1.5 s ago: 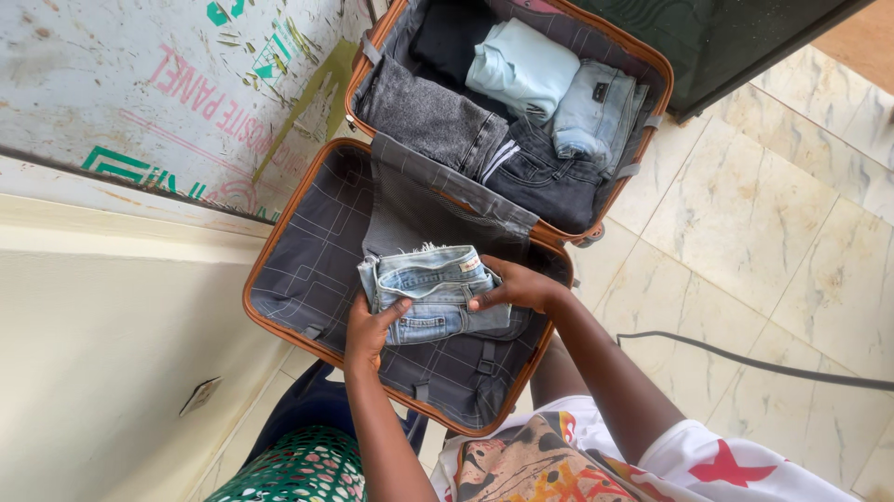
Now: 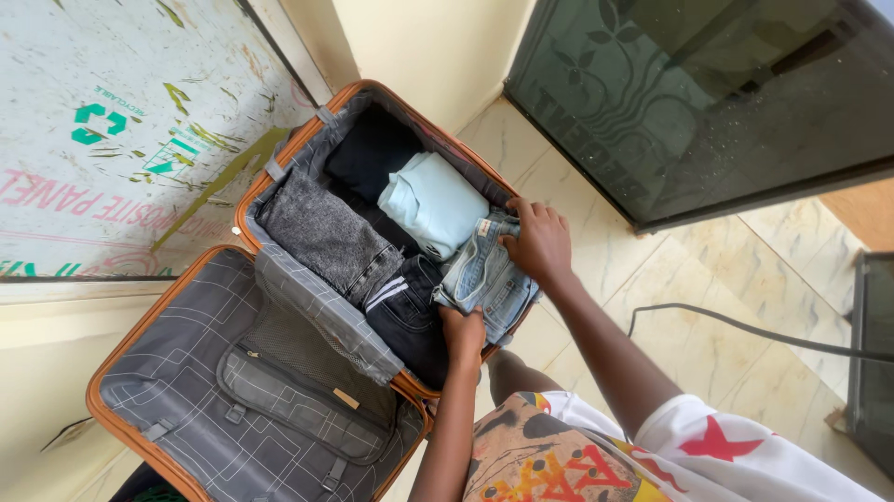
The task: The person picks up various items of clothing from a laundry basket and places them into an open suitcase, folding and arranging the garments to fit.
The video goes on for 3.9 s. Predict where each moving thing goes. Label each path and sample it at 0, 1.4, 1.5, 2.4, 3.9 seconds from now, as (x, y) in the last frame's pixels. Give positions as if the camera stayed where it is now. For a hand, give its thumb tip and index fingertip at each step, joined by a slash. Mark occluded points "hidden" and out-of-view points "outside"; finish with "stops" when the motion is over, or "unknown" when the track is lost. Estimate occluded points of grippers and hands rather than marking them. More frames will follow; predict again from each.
folded light blue denim shorts: (489, 276) (509, 251) (508, 250) (503, 262) (522, 284)
left hand: (477, 306)/(453, 296) (489, 309)/(464, 276) (487, 311)/(463, 274) (486, 343)/(435, 308) outside
right hand: (501, 239)/(512, 202) (487, 310)/(475, 251) (486, 310)/(474, 252) (499, 328)/(468, 284) outside

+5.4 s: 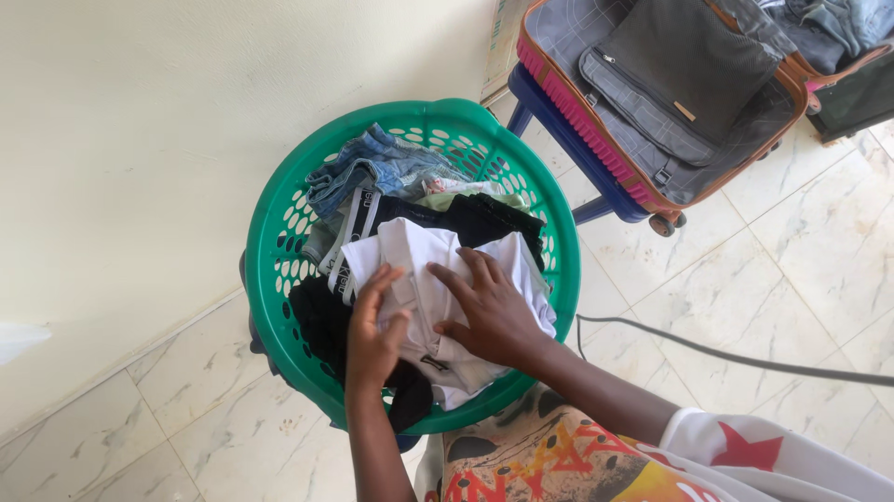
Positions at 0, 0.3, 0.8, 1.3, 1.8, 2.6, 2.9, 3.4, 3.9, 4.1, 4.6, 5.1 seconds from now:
black jeans with white-striped waistband: (440, 223) (440, 223) (420, 232) (410, 220) (419, 81) (592, 132) (737, 80) (745, 19) (739, 9) outside (727, 71) (729, 67)
white garment: (444, 304) (450, 318) (444, 311) (447, 311) (423, 270) (412, 256) stops
left hand: (405, 308)/(394, 270) (430, 303)/(421, 268) (439, 280)/(422, 281) (431, 286)/(421, 287) (403, 256)/(375, 253) (523, 223)/(475, 193) (659, 148)/(605, 121) (683, 63)/(660, 79) (666, 78)/(620, 93) (619, 125)/(596, 125) (588, 118)/(599, 109) (598, 130)/(607, 119)
right hand: (436, 328)/(433, 267) (448, 353)/(435, 316) (398, 254)/(430, 200) (405, 227)/(412, 187) (477, 89)/(528, 69) (684, 127)/(704, 74) (840, 62)/(863, 24) (802, 38)/(829, 28) outside outside outside (700, 88)/(714, 45)

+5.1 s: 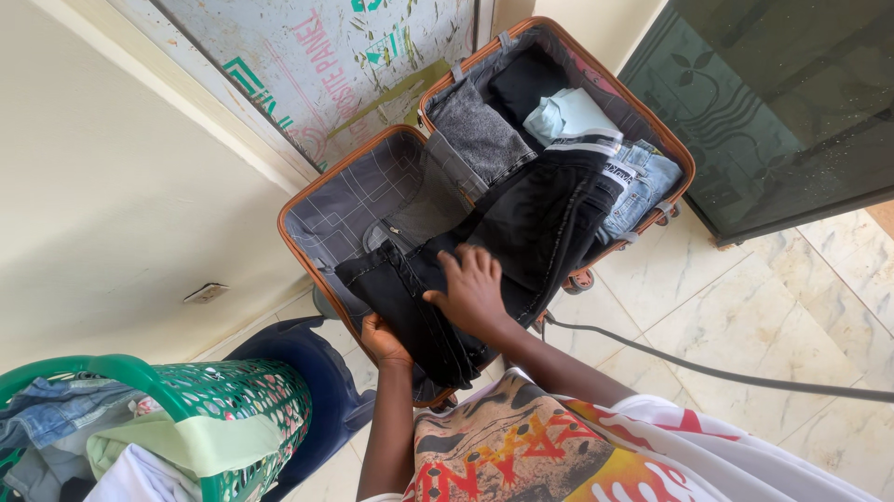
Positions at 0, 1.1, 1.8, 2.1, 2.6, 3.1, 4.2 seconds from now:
black jeans with white-striped waistband: (489, 258) (497, 262) (491, 264) (488, 267) (463, 201) (456, 244) (437, 265)
left hand: (376, 312)/(388, 299) (415, 284)/(410, 290) (414, 317)/(393, 312) (398, 270)/(411, 283) (345, 258)/(336, 257) (395, 288)/(355, 290) (441, 300)/(434, 276)
right hand: (430, 298)/(445, 254) (431, 280)/(433, 287) (589, 177)/(617, 151) (581, 147)/(597, 146) outside (585, 200)/(573, 183) (469, 280)/(477, 270)

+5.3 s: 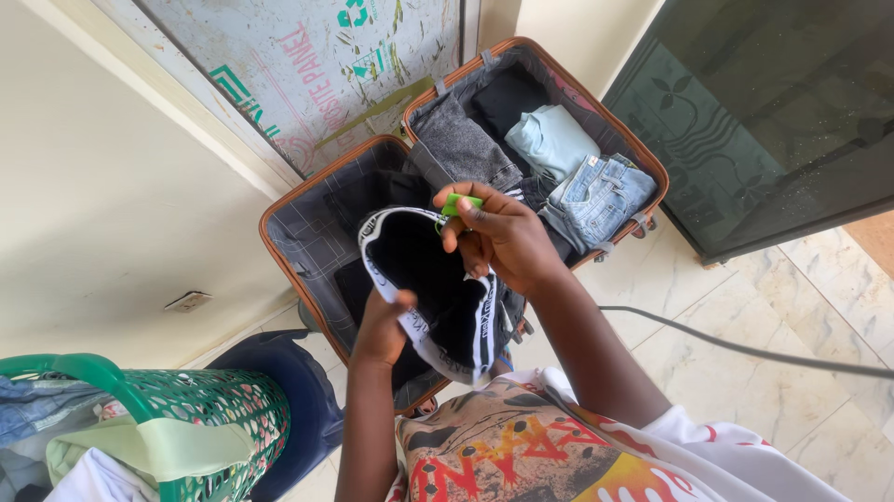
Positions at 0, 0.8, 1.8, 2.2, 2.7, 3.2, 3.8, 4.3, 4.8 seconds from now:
black jeans with white-striped waistband: (426, 286) (432, 264) (437, 270) (440, 255) (461, 239) (451, 235) (466, 216) (450, 234) (428, 248)
left hand: (380, 282)/(410, 260) (476, 268)/(462, 264) (402, 265)/(410, 255) (452, 260)/(426, 246) (464, 243)/(452, 228) (453, 236)/(460, 225) (467, 274)/(482, 244) (470, 292)/(483, 279) (468, 262)/(466, 234)
right hand: (465, 194)/(440, 201) (444, 300)/(434, 293) (451, 283)/(443, 277) (454, 235)/(444, 231) (459, 234)/(449, 233) (460, 225)/(450, 227) (469, 205)/(457, 209) (404, 227)/(395, 233) (413, 260)/(405, 267)

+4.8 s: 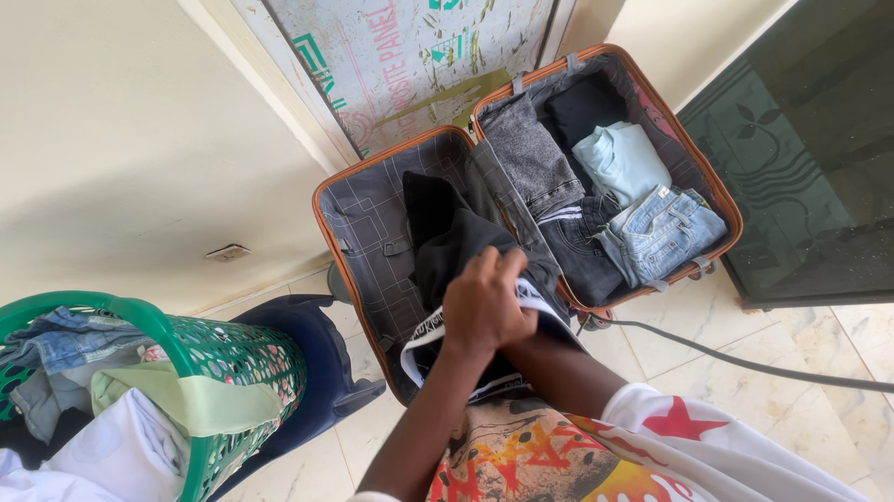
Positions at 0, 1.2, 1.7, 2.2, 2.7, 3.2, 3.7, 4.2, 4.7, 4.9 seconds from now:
black jeans with white-striped waistband: (472, 265) (547, 231) (479, 185) (483, 201) (475, 235) (473, 240) (473, 249) (491, 277) (488, 266) (513, 263)
left hand: (513, 291)/(517, 263) (355, 267)/(352, 263) (451, 289)/(449, 291) (444, 279)/(445, 280) (418, 297)/(419, 285) (404, 297)/(418, 270) (481, 276)/(390, 260) (406, 264)/(389, 255) (384, 250)/(397, 246) (478, 252)/(478, 241)
right hand: (453, 271)/(442, 275) (803, 106)/(796, 95) (465, 287)/(455, 224) (470, 274)/(463, 244) (479, 307)/(480, 254) (494, 275)/(480, 257) (474, 269)/(494, 256) (489, 323)/(491, 310) (547, 253)/(521, 241) (467, 294)/(459, 261)

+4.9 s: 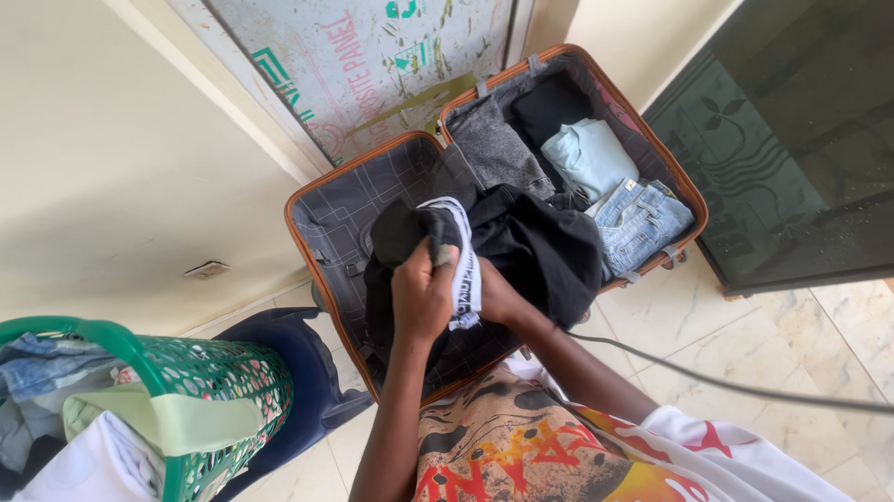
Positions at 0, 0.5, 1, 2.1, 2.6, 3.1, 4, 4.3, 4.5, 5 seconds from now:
black jeans with white-striped waistband: (489, 258) (471, 275) (497, 271) (481, 265) (466, 259) (466, 219) (481, 237) (492, 253) stops
left hand: (451, 248)/(453, 238) (517, 287)/(524, 252) (556, 342)/(562, 298) (437, 248)/(441, 241) (436, 253)/(425, 253) (290, 320)/(310, 321) (392, 326)/(392, 328) (317, 327)/(329, 312) (353, 329)/(356, 322) (384, 349)/(390, 347)
right hand: (446, 291)/(437, 259) (466, 262)/(448, 254) (457, 246)/(442, 235) (434, 285)/(418, 267) (440, 312)/(422, 293) (614, 76)/(608, 58) (501, 297)/(488, 249) (572, 225)/(562, 220) (560, 215)/(551, 209) (516, 263)/(519, 258)

